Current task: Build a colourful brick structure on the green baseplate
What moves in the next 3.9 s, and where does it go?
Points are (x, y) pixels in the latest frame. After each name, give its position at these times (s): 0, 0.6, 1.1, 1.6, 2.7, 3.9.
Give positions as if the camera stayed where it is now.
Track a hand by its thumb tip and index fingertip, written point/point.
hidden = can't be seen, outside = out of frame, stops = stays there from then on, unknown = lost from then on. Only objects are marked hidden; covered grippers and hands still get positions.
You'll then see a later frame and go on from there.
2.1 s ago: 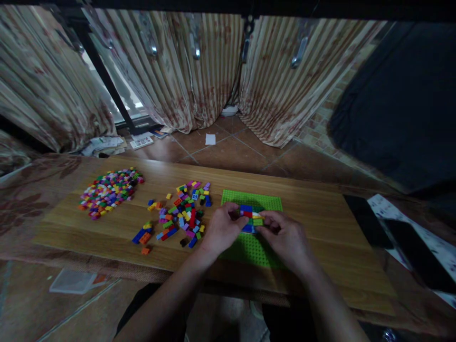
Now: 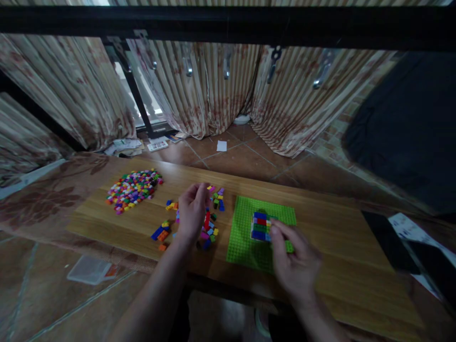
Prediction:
lime green brick: hidden (214, 235) (214, 235) (213, 238) (271, 230) (271, 230)
left hand: (210, 183)/(213, 189) (175, 184)/(178, 185) (173, 188)/(175, 188) (177, 189)/(179, 189) (258, 221)/(255, 212) (261, 224)/(258, 213)
right hand: (274, 233)/(267, 226) (221, 238)/(215, 235) (217, 241)/(212, 232) (214, 241)/(208, 239) (279, 234)/(277, 229) (280, 231)/(277, 229)

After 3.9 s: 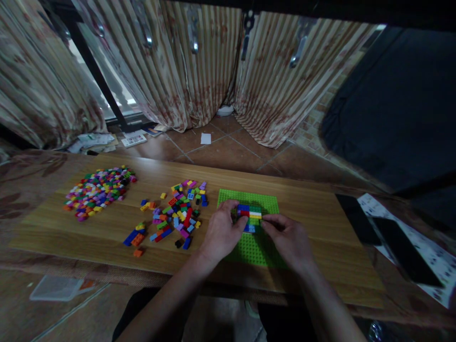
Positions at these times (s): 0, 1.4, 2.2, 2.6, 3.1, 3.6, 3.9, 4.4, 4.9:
long red brick: (188, 219) (188, 219) (188, 219) (188, 219) (188, 219) (187, 223) (185, 219) (208, 213) (239, 227)
dark blue brick: (187, 243) (187, 243) (187, 243) (187, 243) (196, 237) stops
left hand: (244, 217)/(241, 205) (240, 216)/(240, 208) (166, 180)/(169, 181) (149, 183)/(151, 183) (127, 184)/(127, 183) (116, 186)/(116, 185) (121, 185)/(123, 184) (211, 215)/(213, 215) (237, 229)/(235, 229)
right hand: (263, 222)/(261, 220) (258, 219)/(260, 219) (190, 265)/(181, 262) (184, 252)/(187, 242) (194, 242)/(192, 235) (185, 231)/(182, 213) (183, 225)/(179, 210) (202, 224)/(203, 206) (245, 231)/(238, 230)

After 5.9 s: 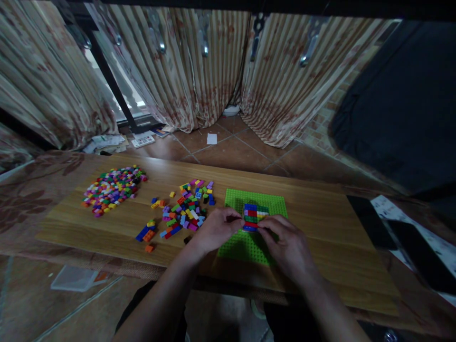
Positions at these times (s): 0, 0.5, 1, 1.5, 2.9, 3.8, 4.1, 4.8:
small light blue brick: hidden hidden hidden hidden (201, 223) (201, 223) (200, 225) (282, 218)
left hand: (245, 223)/(244, 228) (246, 222)/(245, 227) (245, 223)/(246, 226) (245, 220)/(247, 222) (181, 180)/(186, 188) (160, 187)/(165, 189) (163, 187)/(167, 189) (237, 216)/(241, 218)
right hand: (260, 228)/(256, 229) (264, 224)/(262, 226) (264, 223)/(265, 224) (263, 218)/(264, 218) (235, 230)/(230, 229) (207, 224)/(204, 222) (201, 227)/(197, 226) (277, 221)/(281, 217)

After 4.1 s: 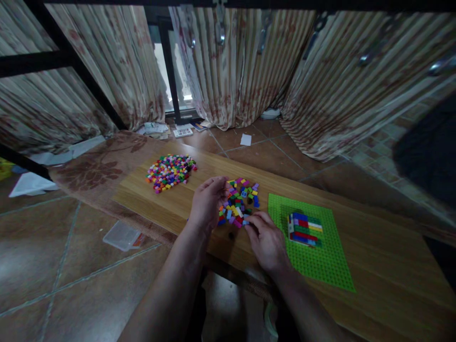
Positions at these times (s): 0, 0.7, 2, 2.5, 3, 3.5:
small light blue brick: (246, 221) (345, 239) (288, 245) (329, 243) (322, 240) (319, 238)
left hand: (229, 178)/(229, 180) (292, 223)/(294, 227) (288, 222)/(291, 226) (299, 225)/(295, 226) stops
right hand: (248, 225)/(243, 222) (341, 241)/(343, 237) (292, 252)/(285, 247) (335, 247)/(328, 241) (328, 242)/(321, 236) (328, 237)/(322, 233)

